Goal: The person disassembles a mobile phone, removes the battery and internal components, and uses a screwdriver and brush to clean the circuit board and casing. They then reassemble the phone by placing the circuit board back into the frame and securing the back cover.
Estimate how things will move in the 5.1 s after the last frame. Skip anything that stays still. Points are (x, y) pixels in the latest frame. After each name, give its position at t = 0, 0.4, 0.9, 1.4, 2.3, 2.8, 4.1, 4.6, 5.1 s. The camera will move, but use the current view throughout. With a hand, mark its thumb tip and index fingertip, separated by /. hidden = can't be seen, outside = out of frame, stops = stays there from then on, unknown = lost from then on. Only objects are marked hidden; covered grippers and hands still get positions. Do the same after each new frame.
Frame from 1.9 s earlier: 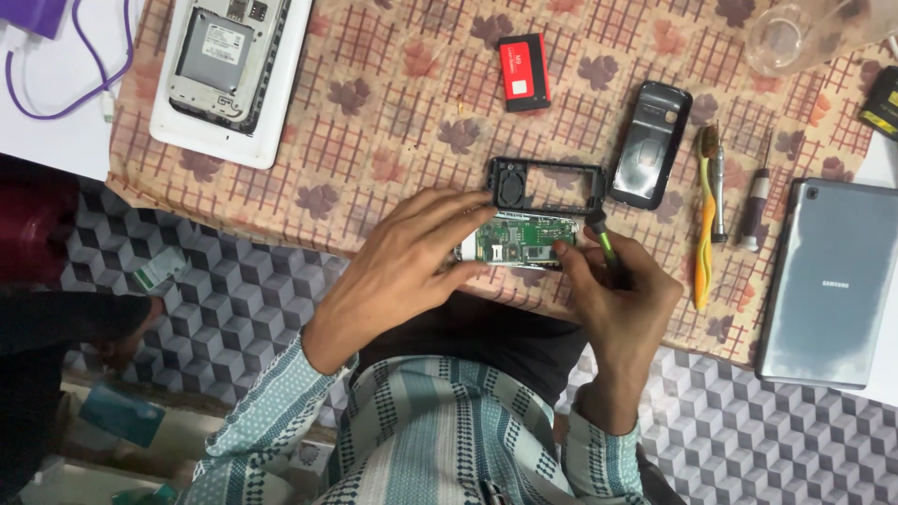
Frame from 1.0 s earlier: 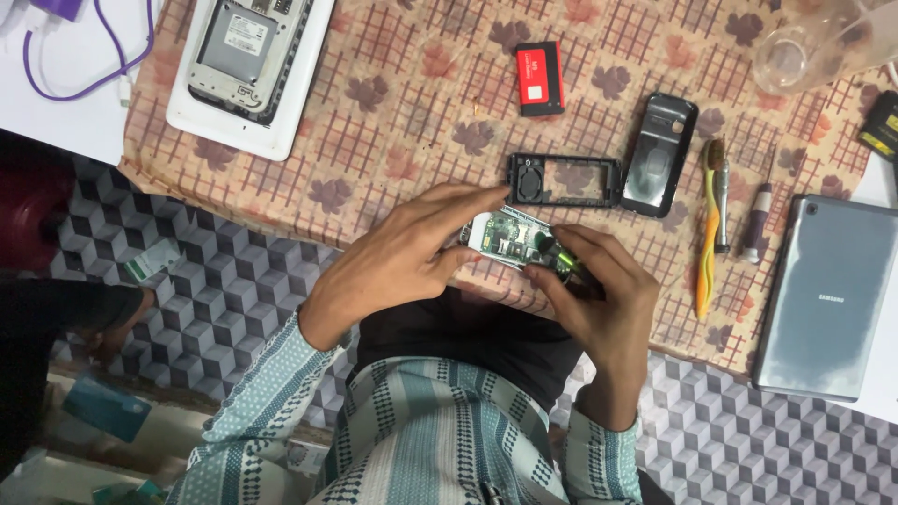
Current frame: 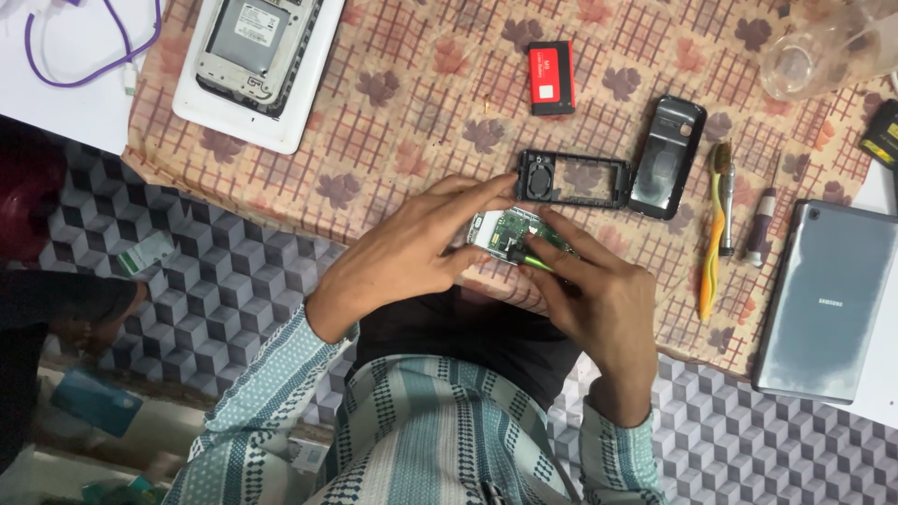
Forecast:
keypad phone front casing: (519, 238) (526, 237) (535, 241) (549, 246) (532, 239) (500, 197) (524, 196) (498, 233) (471, 237)
green circuit board with display: (518, 236) (531, 236) (536, 241) hidden hidden hidden hidden hidden (482, 250)
black phone middle frame: (572, 180) (572, 180) (572, 180) (572, 180) (572, 180) (572, 180) (554, 195) (517, 232) (507, 227)
green and black screwdriver: (539, 264) (593, 263) (576, 275) (654, 250) (612, 284) (603, 235) (558, 253) (519, 306) (542, 324)
left hand: (490, 260)/(514, 172) (495, 263)/(518, 212) (509, 254)/(520, 220) (525, 240)/(544, 203) (518, 189)/(527, 202) (485, 173)/(499, 164) (516, 161)/(538, 142) (527, 202)/(500, 136) (426, 173)/(494, 129)
right hand: (525, 268)/(530, 240) (555, 261)/(569, 236) (560, 286)/(571, 246) (612, 258)/(607, 222) (566, 289)/(573, 275) (592, 228)/(602, 192) (533, 244)/(554, 192) (508, 287)/(524, 221) (505, 293)/(533, 245)

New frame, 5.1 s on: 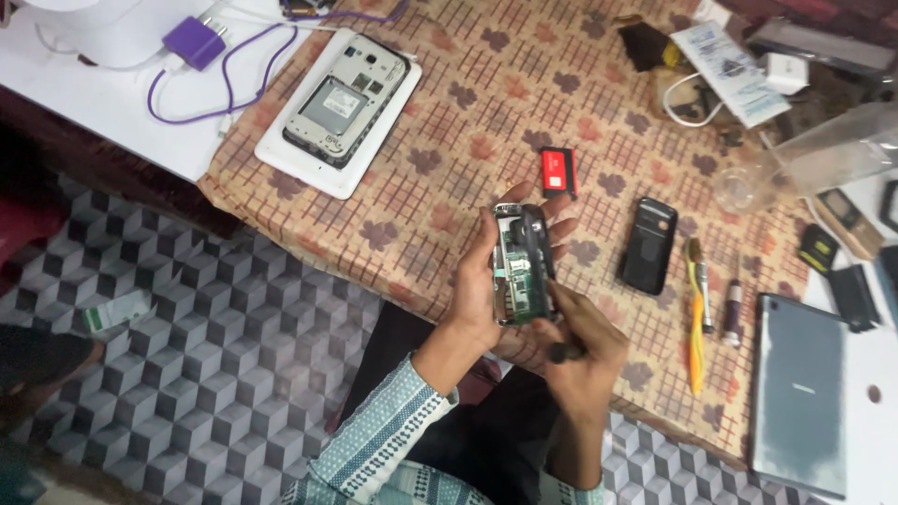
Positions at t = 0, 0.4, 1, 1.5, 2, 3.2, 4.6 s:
keypad phone front casing: (511, 265) (519, 254) (519, 264) (517, 250) stops
green circuit board with display: (519, 276) (522, 263) (518, 273) (520, 262) (520, 259) (513, 259) (592, 278)
black phone middle frame: (535, 264) (565, 271) (552, 268) (590, 237) stops
green and black screwdriver: (564, 351) (637, 364) (599, 373) (637, 337) (560, 322) (558, 325) (636, 305)
small black phone speaker: hidden (515, 219) (517, 217) (520, 211) (527, 215) (566, 253) (566, 253)
left hand: (482, 208)/(533, 183) (470, 196)/(531, 183) (502, 210)/(524, 191) (502, 200)/(522, 190) (472, 197)/(531, 187) (466, 206)/(516, 192) (477, 202)/(524, 184)
right hand: (531, 322)/(554, 281) (614, 337)/(586, 292) (558, 324)/(584, 293) (591, 290)/(622, 270) (536, 313)/(544, 283) (541, 313)/(561, 285) (599, 306)/(617, 273)

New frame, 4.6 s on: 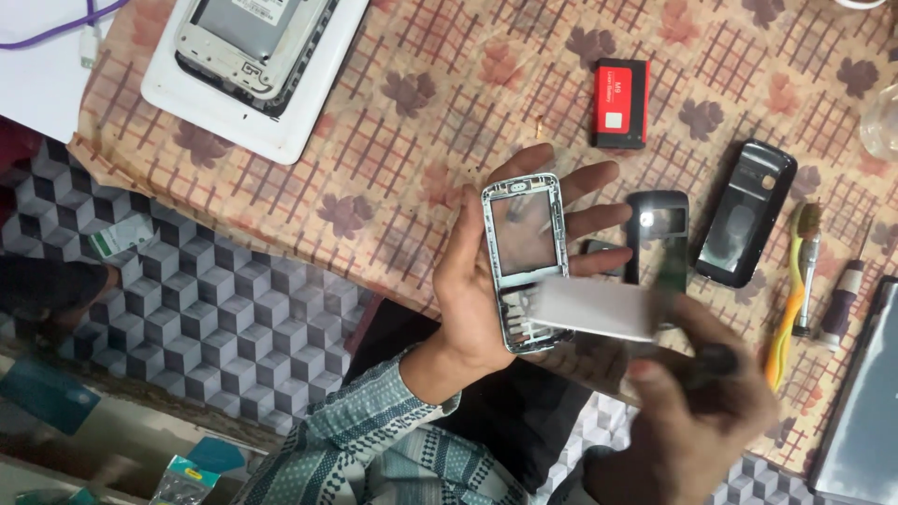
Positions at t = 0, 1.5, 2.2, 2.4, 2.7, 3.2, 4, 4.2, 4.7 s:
keypad phone front casing: (528, 264) (537, 293) (552, 300) (549, 306) (555, 293) (546, 285) (547, 287) (546, 282) (511, 264)
green circuit board with display: (638, 306) (665, 242) (665, 242) (665, 242) (665, 242) (665, 242) (665, 242) (680, 236) (651, 276)
green and black screwdriver: (703, 369) (616, 361) (648, 347) (621, 349) (608, 341) (627, 351) (751, 320) (700, 288) (668, 377)
left hand: (464, 192)/(547, 156) (460, 225)/(559, 218) (476, 247)/(572, 228) (482, 251)/(583, 247) (550, 309)/(584, 235) (547, 318)/(565, 214) (559, 319)/(566, 216) (559, 322)/(562, 203) (450, 210)/(518, 166)
right hand: (644, 361)/(679, 304) (552, 361)/(628, 299) (566, 348)/(653, 290) (555, 352)/(640, 282) (558, 340)/(643, 278) (568, 345)/(641, 275) (676, 300)/(728, 281) (668, 287)/(714, 256) (629, 344)/(671, 314)

